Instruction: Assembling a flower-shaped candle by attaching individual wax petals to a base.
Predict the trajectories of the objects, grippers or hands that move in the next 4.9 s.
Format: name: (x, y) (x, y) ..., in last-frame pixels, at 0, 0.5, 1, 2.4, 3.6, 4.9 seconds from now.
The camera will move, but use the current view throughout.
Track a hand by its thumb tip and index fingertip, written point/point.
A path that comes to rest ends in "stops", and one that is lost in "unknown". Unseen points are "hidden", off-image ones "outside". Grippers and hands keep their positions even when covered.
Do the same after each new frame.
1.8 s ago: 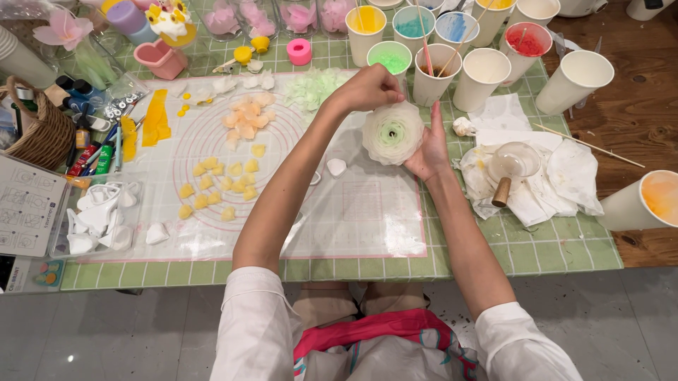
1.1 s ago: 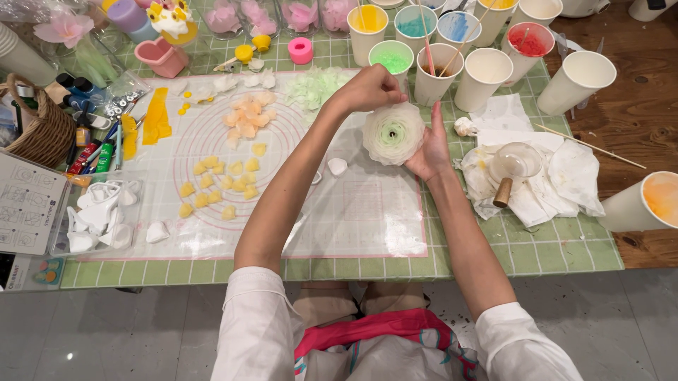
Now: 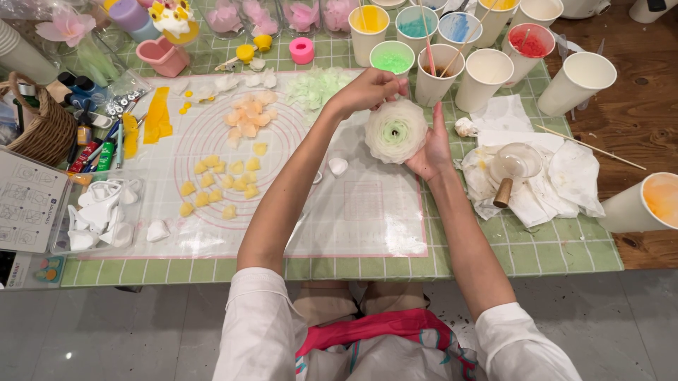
white and green wax flower candle: (395, 131) (400, 128) (398, 130) (398, 130) (400, 130) (415, 114)
left hand: (406, 83)/(402, 99) (385, 75)/(397, 89) (394, 95)/(397, 93) (388, 82)/(392, 92) (399, 97)/(397, 99) (170, 78)/(172, 76)
right hand: (441, 101)/(391, 101) (448, 100)/(392, 97) (443, 101)/(393, 103) (444, 101)/(392, 104) (446, 100)/(392, 100) (453, 92)/(412, 86)

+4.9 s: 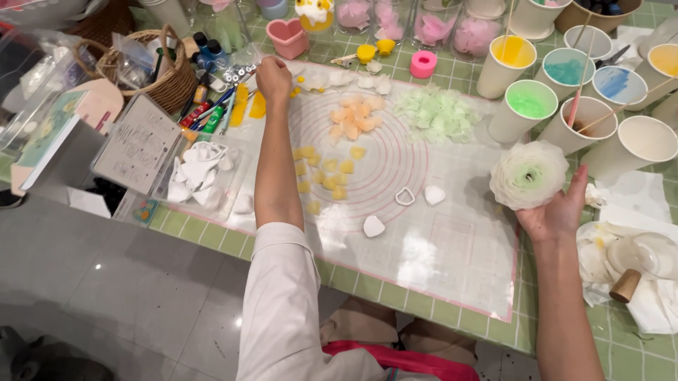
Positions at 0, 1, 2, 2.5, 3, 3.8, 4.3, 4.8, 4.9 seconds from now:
white and green wax flower candle: (528, 175) (526, 168) (500, 152) (508, 148) (523, 146) (526, 153) stops
translucent white wax petal: hidden (311, 81) hidden hidden hidden (574, 97) (569, 114) (565, 121) (565, 122)
left hand: (280, 68)/(282, 66) (314, 72)/(311, 69) (658, 219)/(658, 216) (634, 220)/(644, 220) (647, 219)/(647, 219) (551, 86)/(546, 83) (543, 105)/(538, 106) (540, 115)/(539, 113) (543, 115)/(540, 113)
right hand: (587, 166)/(533, 144) (589, 158)/(535, 140) (559, 152)/(513, 132) (536, 154)/(522, 135) (550, 158)/(541, 137) (566, 155)/(549, 131) (560, 155)/(543, 134) stops

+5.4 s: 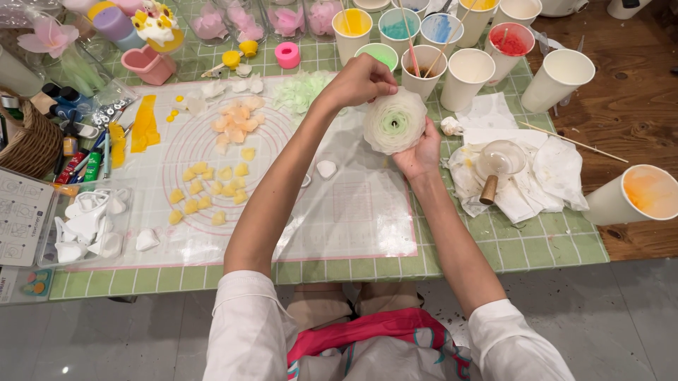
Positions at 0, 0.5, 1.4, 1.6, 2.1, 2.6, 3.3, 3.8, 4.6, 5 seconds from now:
left hand: (394, 89)/(393, 89) (392, 91)/(389, 94) (393, 94)/(390, 95) (392, 95)/(390, 97) (391, 95)/(388, 97) (388, 92)/(387, 99) (393, 98)/(385, 101) (391, 122)/(386, 99) (393, 126)/(386, 105) (395, 127)/(385, 103)
right hand: (423, 113)/(401, 101) (421, 110)/(393, 100) (423, 109)/(390, 100) (424, 110)/(389, 101) (425, 113)/(390, 101) (421, 109)/(386, 102) (421, 110)/(388, 106) (428, 111)/(396, 103) stops

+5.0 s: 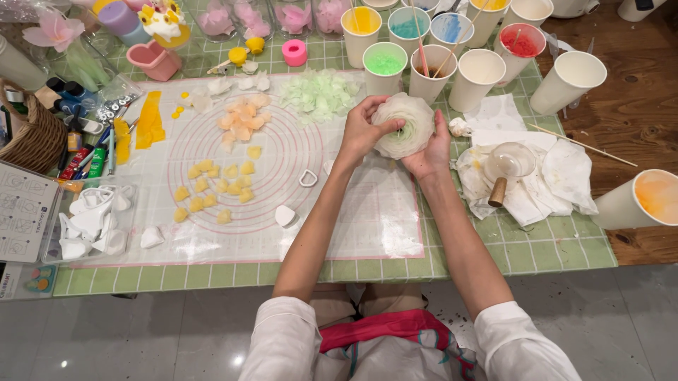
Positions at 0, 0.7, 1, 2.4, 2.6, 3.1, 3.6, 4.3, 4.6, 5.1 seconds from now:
white and green wax flower candle: (403, 125) (402, 126) (403, 128) (399, 130) (399, 133) (399, 130) (396, 133) (395, 135) (398, 128) (415, 113)
left hand: (403, 124)/(394, 99) (402, 124)/(394, 99) (402, 125)/(395, 104) (385, 117)/(386, 112) (388, 122)/(385, 114) (385, 120)/(384, 114) (374, 111)/(379, 112) (374, 112)/(380, 119) (367, 104)/(378, 105) (389, 120)/(398, 115)
right hand: (439, 110)/(406, 102) (440, 112)/(407, 103) (440, 114)/(407, 104) (433, 108)/(400, 104) (434, 107)/(397, 106) (441, 107)/(399, 104) (427, 108)/(398, 104) (425, 108)/(396, 107) (448, 104)/(400, 101) (462, 111)/(426, 92)

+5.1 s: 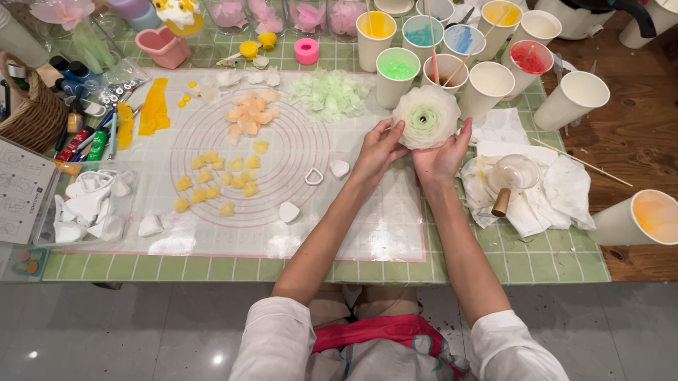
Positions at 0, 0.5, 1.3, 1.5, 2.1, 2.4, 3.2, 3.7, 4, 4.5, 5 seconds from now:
white and green wax flower candle: (425, 117) (408, 125) (396, 138) (395, 138) (395, 140) (394, 139) (392, 144) (404, 125) (405, 125) (407, 122) (378, 92)
left hand: (400, 123)/(408, 119) (381, 114)/(386, 107) (392, 108)/(392, 115) (391, 106)/(388, 118) (403, 107)/(392, 120) (401, 105)/(391, 120) (417, 113)/(410, 118) (398, 92)/(396, 104) (399, 91)/(396, 106) (388, 84)/(396, 97) (349, 94)/(349, 78)
right hand: (472, 120)/(438, 98) (468, 110)/(418, 97) (449, 108)/(391, 114) (449, 109)/(390, 113) (446, 108)/(390, 114) (444, 109)/(391, 114) (450, 108)/(386, 121) (455, 105)/(404, 98) (448, 106)/(407, 98) (450, 105)/(409, 96) (421, 88)/(382, 74)

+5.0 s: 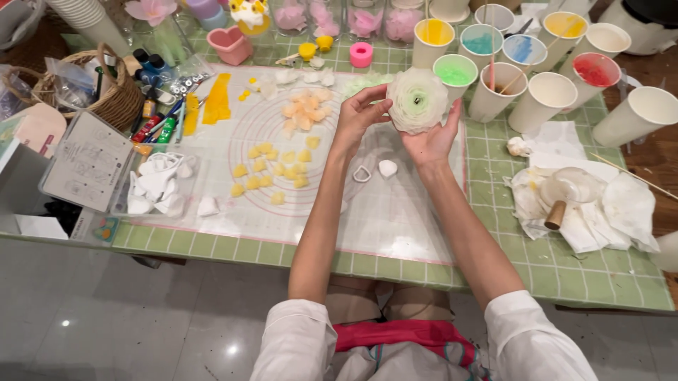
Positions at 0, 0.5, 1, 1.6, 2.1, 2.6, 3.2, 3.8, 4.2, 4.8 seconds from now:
white and green wax flower candle: (417, 101) (413, 99) (414, 101) (409, 104) (404, 107) (402, 112) (403, 117) (414, 131) (398, 118) (399, 115)
left hand: (389, 100)/(390, 86) (383, 105)/(386, 90) (390, 117)/(388, 93) (380, 107)/(386, 96) (374, 98)/(372, 89) (354, 93)/(363, 83) (348, 102)/(392, 100) (390, 113)/(400, 100) (371, 109)/(378, 101) (371, 114)/(372, 105)
right hand: (461, 100)/(423, 84) (459, 103)/(425, 83) (462, 105)/(426, 85) (462, 103)/(423, 83) (455, 103)/(409, 88) (462, 102)/(405, 93) (471, 77)/(399, 85) (443, 57)/(401, 87) (446, 59)/(401, 87) (446, 117)/(400, 103)

